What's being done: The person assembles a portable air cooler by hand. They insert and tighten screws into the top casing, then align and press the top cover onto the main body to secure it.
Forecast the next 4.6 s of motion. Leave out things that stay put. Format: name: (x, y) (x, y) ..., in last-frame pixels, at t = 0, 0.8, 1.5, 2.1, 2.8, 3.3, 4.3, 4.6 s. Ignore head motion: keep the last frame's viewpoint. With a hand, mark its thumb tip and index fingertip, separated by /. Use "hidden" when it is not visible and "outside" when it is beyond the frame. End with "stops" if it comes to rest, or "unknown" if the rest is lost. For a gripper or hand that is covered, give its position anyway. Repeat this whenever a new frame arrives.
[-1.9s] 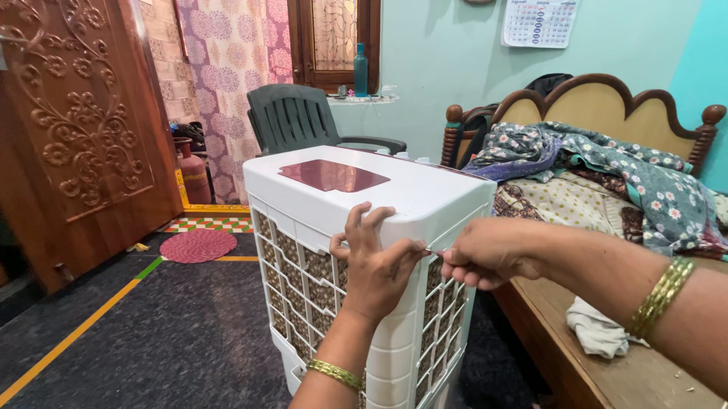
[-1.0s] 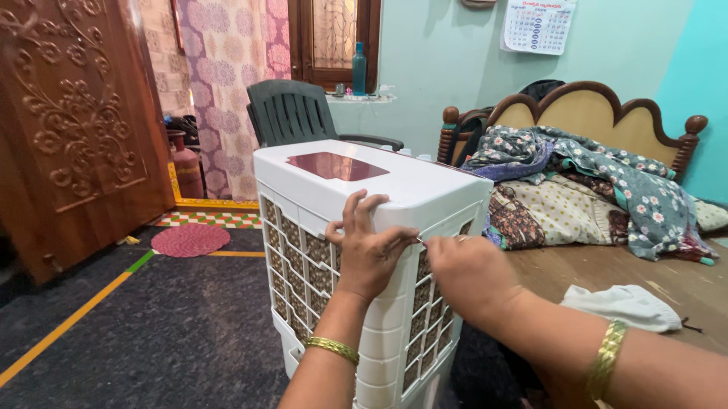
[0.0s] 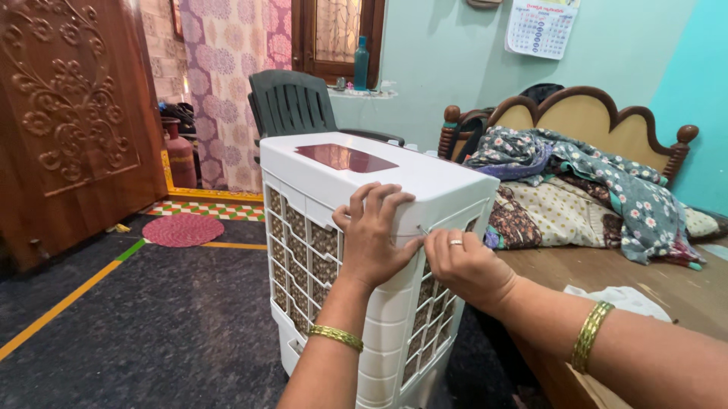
left hand: (420, 244)/(410, 199) (415, 238)/(422, 224) (423, 243)/(407, 196) (415, 236)/(415, 215) (425, 251)/(406, 190) (416, 238)/(405, 203) (413, 236)/(411, 225) (409, 235)/(400, 209)
right hand: (441, 244)/(450, 238) (439, 242)/(444, 235) (434, 228)/(439, 250) (435, 246)/(436, 226) (437, 230)/(446, 236) (440, 234)/(447, 225) (438, 232)/(450, 236) (438, 248)/(447, 243)

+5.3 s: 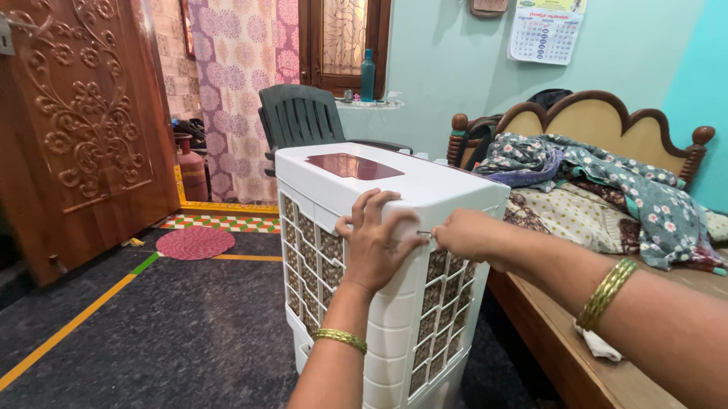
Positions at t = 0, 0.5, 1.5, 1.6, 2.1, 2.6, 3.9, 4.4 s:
small screwdriver with maroon handle: (429, 233) (418, 246) (476, 282) (474, 273) (448, 244) (438, 241) (433, 246) (431, 244)
left hand: (426, 244)/(413, 222) (415, 251)/(407, 218) (424, 241)/(402, 206) (425, 243)/(399, 193) (436, 245)/(403, 198) (434, 250)/(402, 199) (424, 246)/(423, 235) (421, 250)/(404, 208)
right hand: (432, 231)/(439, 250) (439, 256)/(443, 247) (477, 286)/(472, 274) (473, 282)/(474, 266) (447, 249)/(453, 241) (439, 248)/(446, 243) (435, 247)/(442, 265) (441, 254)/(461, 263)

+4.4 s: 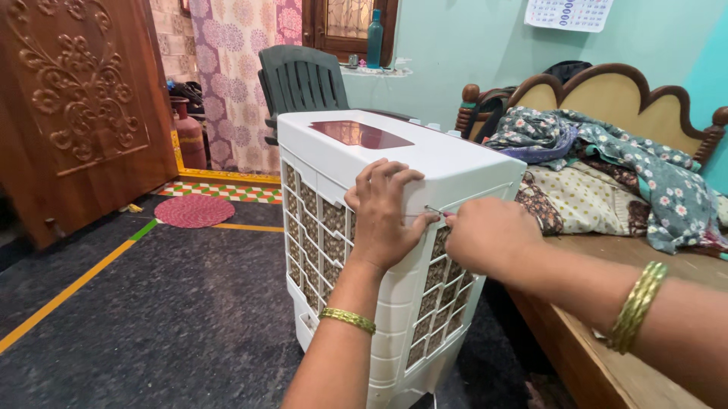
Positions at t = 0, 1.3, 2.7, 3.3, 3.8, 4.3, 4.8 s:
small screwdriver with maroon handle: (444, 215) hidden (444, 208) (442, 208) (444, 210) (433, 206) (481, 244)
left hand: (433, 219)/(419, 174) (428, 216)/(428, 210) (434, 215)/(427, 204) (433, 215)/(434, 207) (430, 214)/(429, 200) (423, 215)/(426, 199) (425, 210)/(421, 204)
right hand: (454, 225)/(475, 235) (450, 226)/(465, 219) (447, 208)/(447, 232) (459, 224)/(471, 217) (448, 214)/(448, 237) (444, 233)/(464, 224) (480, 253)/(483, 247)

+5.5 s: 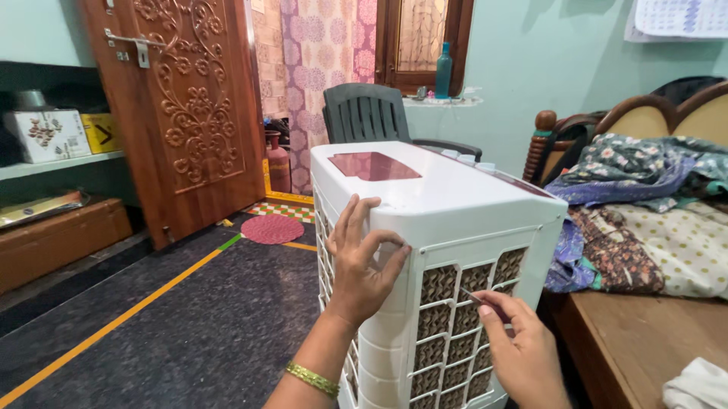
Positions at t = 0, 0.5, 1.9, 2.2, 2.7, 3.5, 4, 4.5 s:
small screwdriver with maroon handle: (481, 301) (461, 303) (458, 273) (454, 269) (445, 260) (444, 267) (432, 259) (446, 264)
left hand: (407, 251)/(399, 245) (420, 252)/(406, 224) (450, 266)/(424, 216) (444, 266)/(419, 215) (437, 263)/(413, 214) (424, 267)/(411, 260) (420, 266)/(420, 255) (421, 265)/(418, 258)
right hand: (484, 309)/(480, 296) (461, 317)/(456, 304) (462, 277)/(467, 287) (460, 279)/(472, 290) (450, 279)/(466, 279) (442, 271)/(441, 300) (449, 277)/(462, 262) (447, 270)/(446, 298)

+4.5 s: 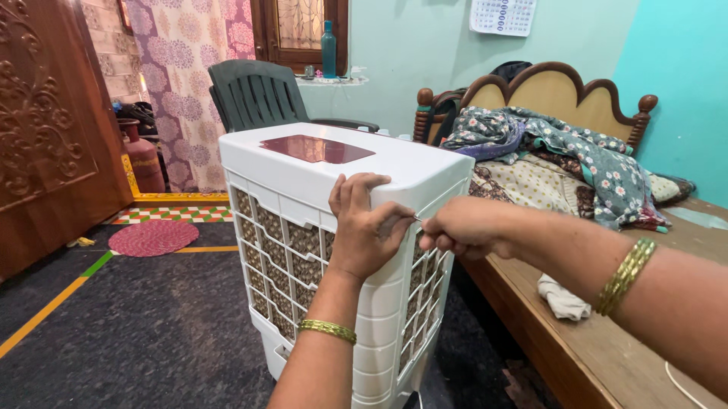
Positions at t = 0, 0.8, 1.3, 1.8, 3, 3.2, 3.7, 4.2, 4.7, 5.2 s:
small screwdriver with maroon handle: (421, 220) (411, 216) (415, 215) (414, 223) (402, 216) (403, 212) (408, 222) (406, 222) (403, 219) (400, 216)
left hand: (409, 223)/(409, 217) (403, 226)/(405, 216) (400, 230)/(404, 213) (396, 225)/(399, 216) (392, 224)/(391, 217) (394, 224)/(387, 214) (395, 225)/(376, 198) (395, 226)/(381, 201) (390, 227)/(389, 220) (394, 225)/(389, 218)
right hand: (422, 225)/(427, 248) (417, 220)/(428, 237) (442, 240)/(445, 239) (417, 227)/(413, 244) (412, 219)/(416, 234) (414, 215)/(417, 234) (416, 227)/(415, 246) (409, 224)/(409, 244) (413, 241)/(415, 233) (407, 227)/(423, 237)

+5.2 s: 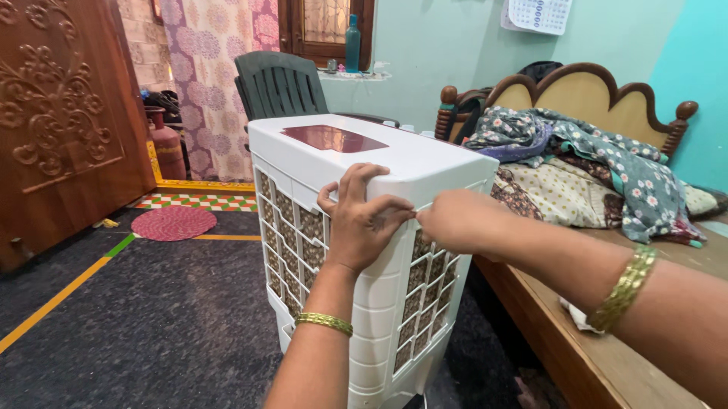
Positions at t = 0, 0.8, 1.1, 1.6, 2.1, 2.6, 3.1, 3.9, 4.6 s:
small screwdriver with maroon handle: (417, 211) (413, 223) (407, 228) (426, 224) (422, 221) (420, 221) (414, 216) hidden hidden
right hand: (424, 223)/(440, 235) (428, 213)/(423, 234) (403, 235)/(425, 241) (421, 235)/(421, 249) (427, 224)/(430, 246) (425, 224)/(426, 243) (421, 250)/(428, 224) (422, 243)/(431, 222) (426, 238)/(429, 225)

